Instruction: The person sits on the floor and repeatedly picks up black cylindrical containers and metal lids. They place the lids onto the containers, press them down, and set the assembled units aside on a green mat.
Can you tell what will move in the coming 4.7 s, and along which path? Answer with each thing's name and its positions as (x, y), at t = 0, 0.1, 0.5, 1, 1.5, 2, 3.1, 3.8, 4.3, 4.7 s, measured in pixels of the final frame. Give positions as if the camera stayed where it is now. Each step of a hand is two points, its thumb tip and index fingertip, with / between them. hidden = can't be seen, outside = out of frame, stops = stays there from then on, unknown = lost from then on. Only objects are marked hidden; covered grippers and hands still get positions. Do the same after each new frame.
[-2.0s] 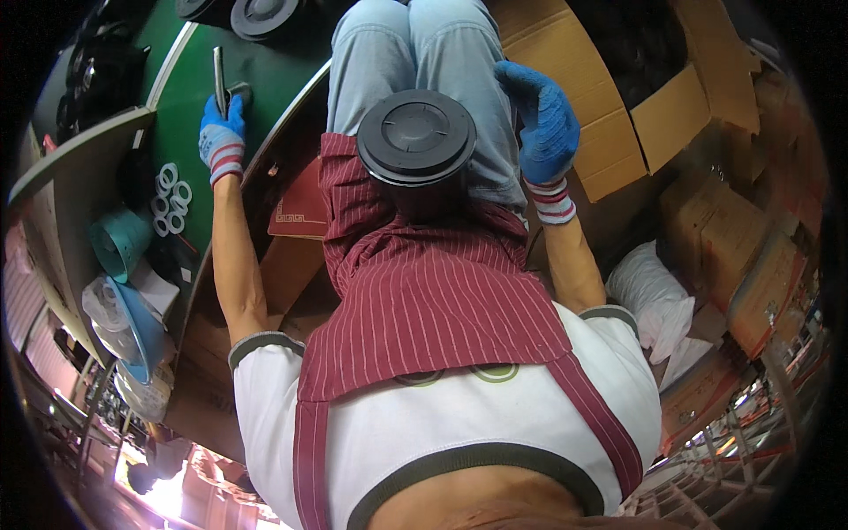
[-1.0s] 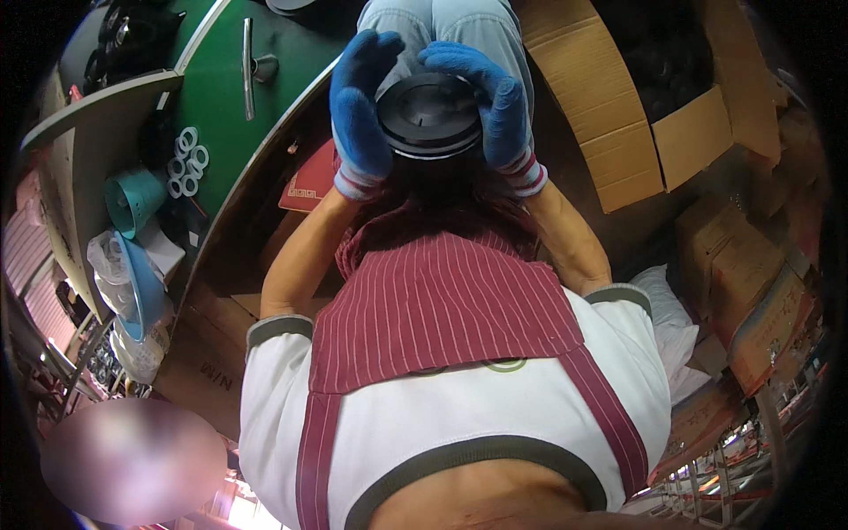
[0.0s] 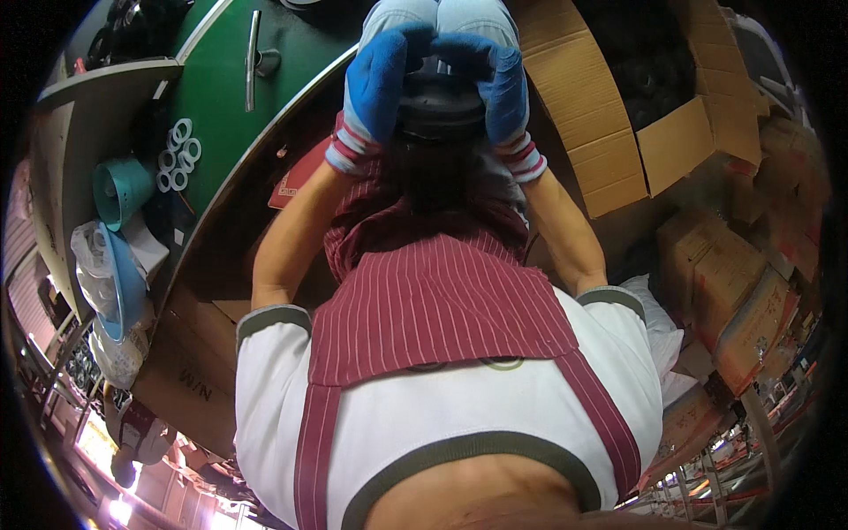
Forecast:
glossy black thermos jug: (437, 166) (438, 159) (438, 162) (427, 167) (477, 117) (458, 106) (423, 74) (432, 78) (438, 101) (447, 73)
round black lid: (437, 99) (440, 97) (439, 102) (455, 134) (583, 127) (580, 124) (533, 64) (538, 58) (508, 86) (578, 68)
left hand: (388, 41)/(413, 17) (421, 69)/(435, 29) (437, 145)/(443, 54) (373, 112)/(371, 54) (393, 86)/(430, 81) (386, 139)/(337, 38) (315, 73)/(329, 35) (326, 83)/(341, 37) (373, 75)/(393, 61) (368, 118)/(317, 37)
right hand: (496, 58)/(454, 39) (507, 56)/(458, 33) (482, 104)/(461, 55) (460, 185)/(437, 82) (538, 213)/(578, 47) (608, 63)/(515, 92) (531, 101)/outside (511, 93)/outside (470, 182)/(452, 33) (576, 30)/(525, 16)

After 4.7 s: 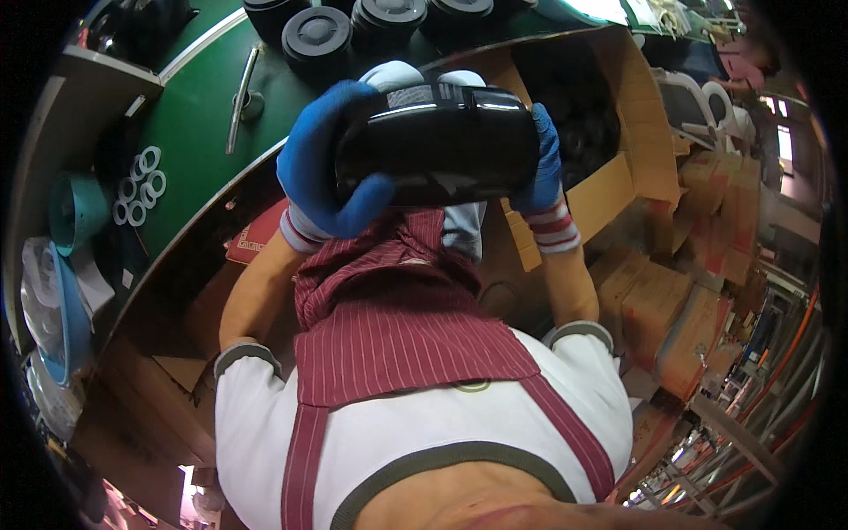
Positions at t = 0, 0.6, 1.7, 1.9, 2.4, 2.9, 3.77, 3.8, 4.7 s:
glossy black thermos jug: (435, 146) (410, 142) (401, 116) (402, 131) (420, 142) (495, 165) (386, 162) (382, 165) (388, 153)
round black lid: (533, 143) (497, 142) (507, 112) (505, 137) (517, 152) (491, 137) (430, 105) (425, 105) (488, 179)
left hand: (388, 180)/(359, 98) (318, 130)/(338, 109) (277, 106)/(297, 61) (278, 114)/(318, 74) (370, 165)/(319, 67) (489, 255)/(490, 61) (330, 129)/(366, 123) (331, 130)/(366, 127) (271, 139)/(320, 113)
right hand: (537, 114)/(495, 99) (492, 226)/(530, 103) (510, 165)/(513, 74) (481, 197)/(512, 82) (505, 145)/(492, 109) (497, 162)/(485, 126) (498, 153)/(502, 115) (494, 152)/(500, 114) (450, 261)/(478, 147)

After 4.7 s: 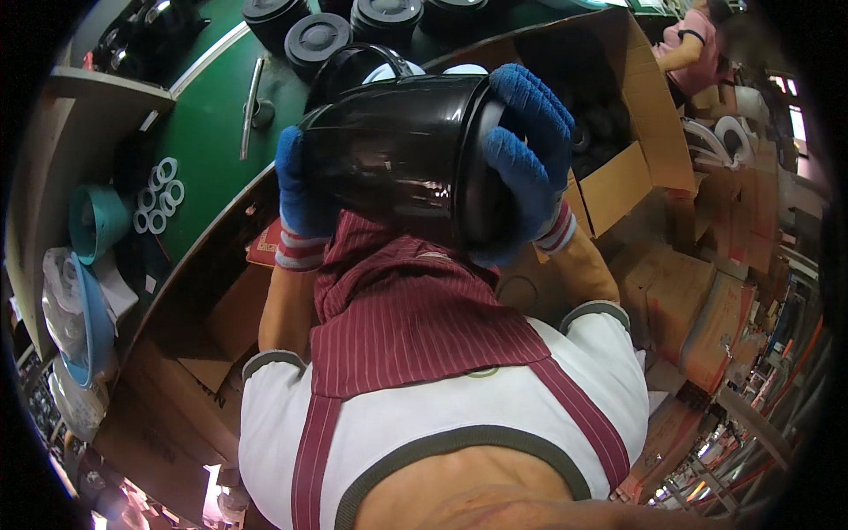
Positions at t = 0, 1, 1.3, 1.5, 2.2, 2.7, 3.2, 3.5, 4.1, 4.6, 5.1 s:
glossy black thermos jug: (391, 148) (395, 150) (401, 157) (400, 162) (403, 147) (412, 152) (308, 179) (296, 180) (240, 200) (147, 129) (159, 117)
round black lid: hidden hidden hidden hidden (514, 152) (412, 137) (336, 134) (282, 123) (201, 141) (132, 126) (137, 126)
left hand: (281, 143)/(327, 115) (320, 164)/(326, 129) (306, 152)/(332, 128) (315, 157)/(326, 130) (271, 146)/(300, 115) (288, 168)/(261, 111) (275, 174)/(294, 149) (269, 189)/(290, 164) (231, 220)/(201, 198) (162, 154)/(133, 116) (168, 155)/(129, 125)
right hand: (455, 250)/(470, 134) (468, 193)/(490, 90) (575, 109)/(550, 53) (509, 88)/(477, 45) (496, 236)/(522, 90) (516, 184)/(500, 116) (371, 211)/(371, 90) (323, 190)/(329, 67) (247, 193)/(224, 108) (162, 140)/(145, 110) outside

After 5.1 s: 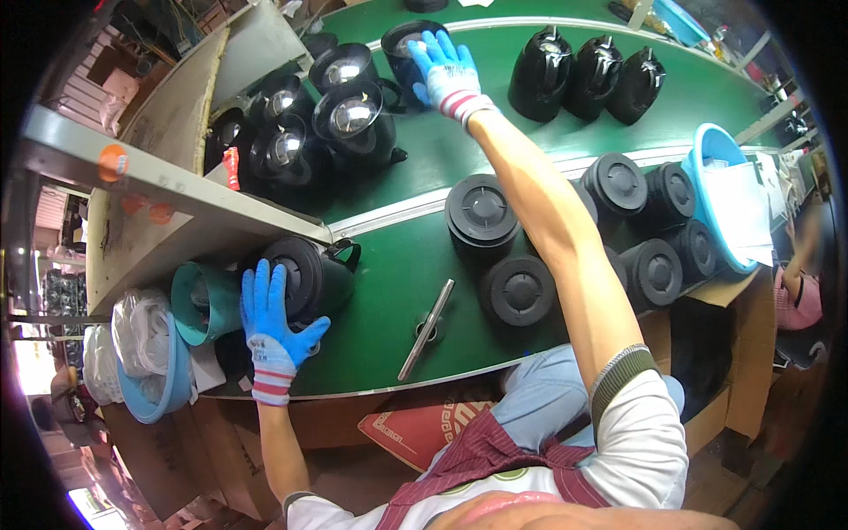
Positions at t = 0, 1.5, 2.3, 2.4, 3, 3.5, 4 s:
glossy black thermos jug: (413, 56) (437, 384) (552, 478) (578, 481) (594, 499) (561, 493) (541, 474)
round black lid: (613, 269) (583, 270) (633, 516) (647, 504) (649, 488) (624, 475) (609, 464)
left hand: (318, 320)/(279, 268) (412, 387)/(435, 363) (482, 434)/(502, 403) (486, 433)/(500, 408) (523, 458)/(533, 430) (515, 464)/(534, 447) (500, 453)/(516, 440)
right hand: (418, 89)/(411, 49) (562, 279)/(594, 223) (591, 519)/(634, 459) (624, 496)/(654, 438) (637, 474)/(655, 422) (617, 468)/(621, 407) (613, 452)/(614, 402)

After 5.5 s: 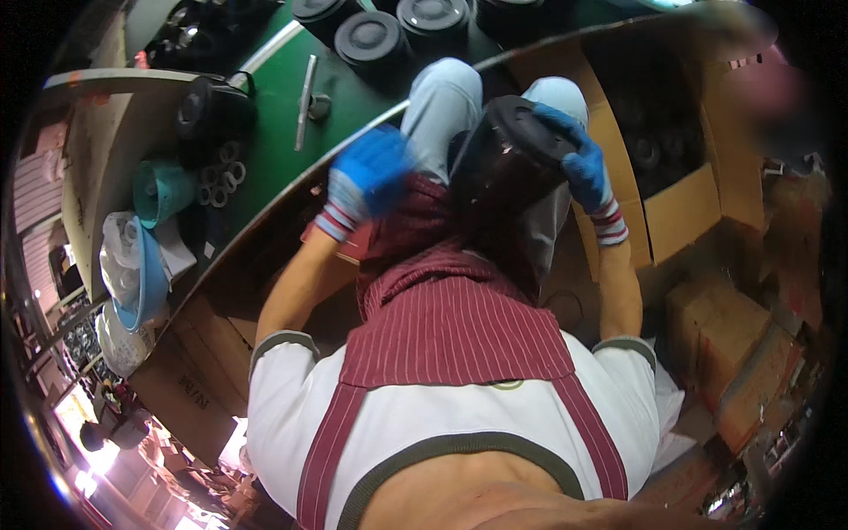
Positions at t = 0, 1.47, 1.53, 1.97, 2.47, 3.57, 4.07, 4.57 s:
metal T-handle wrench: (309, 103) (459, 158) (457, 164) (455, 167) (394, 113) (279, 99) stops
glossy black thermos jug: (501, 179) (457, 248) (457, 248) (457, 248) (462, 229) outside outside outside
round black lid: (530, 130) (463, 202) (455, 205) (444, 203) (454, 181) hidden hidden hidden
glossy black thermos jug: hidden hidden hidden hidden hidden (226, 1) outside (266, 85)
left hand: (401, 163)/(406, 140) (440, 156)/(432, 121) (428, 139)/(432, 116) (489, 92)/(490, 105) (368, 97)/(373, 73) outside outside (258, 113)/(243, 71)
right hand: (561, 153)/(538, 110) (487, 119)/(463, 111) (503, 129)/(475, 123) (483, 260)/(485, 250) (461, 232)/(475, 157) outside (413, 37)/(402, 21) (321, 94)/(283, 54)

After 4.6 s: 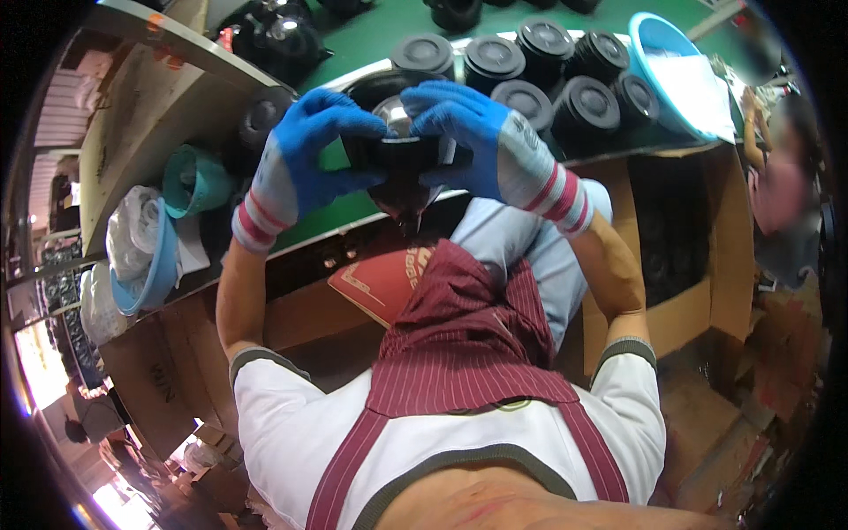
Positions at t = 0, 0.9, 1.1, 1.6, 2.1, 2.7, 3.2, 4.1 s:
glossy black thermos jug: (400, 152) (404, 190) (410, 193) (456, 219) (491, 236) (504, 248) (521, 247) (498, 241)
round black lid: (522, 103) (512, 104) (503, 132) (541, 221) (577, 247) (593, 260) (597, 254) (600, 269)
left hand: (363, 165)/(370, 119) (387, 222)/(382, 195) (396, 215)/(396, 190) (434, 244)/(450, 214) (422, 226)/(426, 198) (441, 242)/(450, 204) (445, 232)/(449, 194) (423, 235)/(420, 202)
right hand: (432, 173)/(419, 123) (494, 124)/(521, 77) (489, 173)/(506, 100) (515, 285)/(537, 182) (566, 239)/(575, 173) (551, 279)/(572, 222) (591, 261)/(592, 194) (585, 315)/(612, 216)

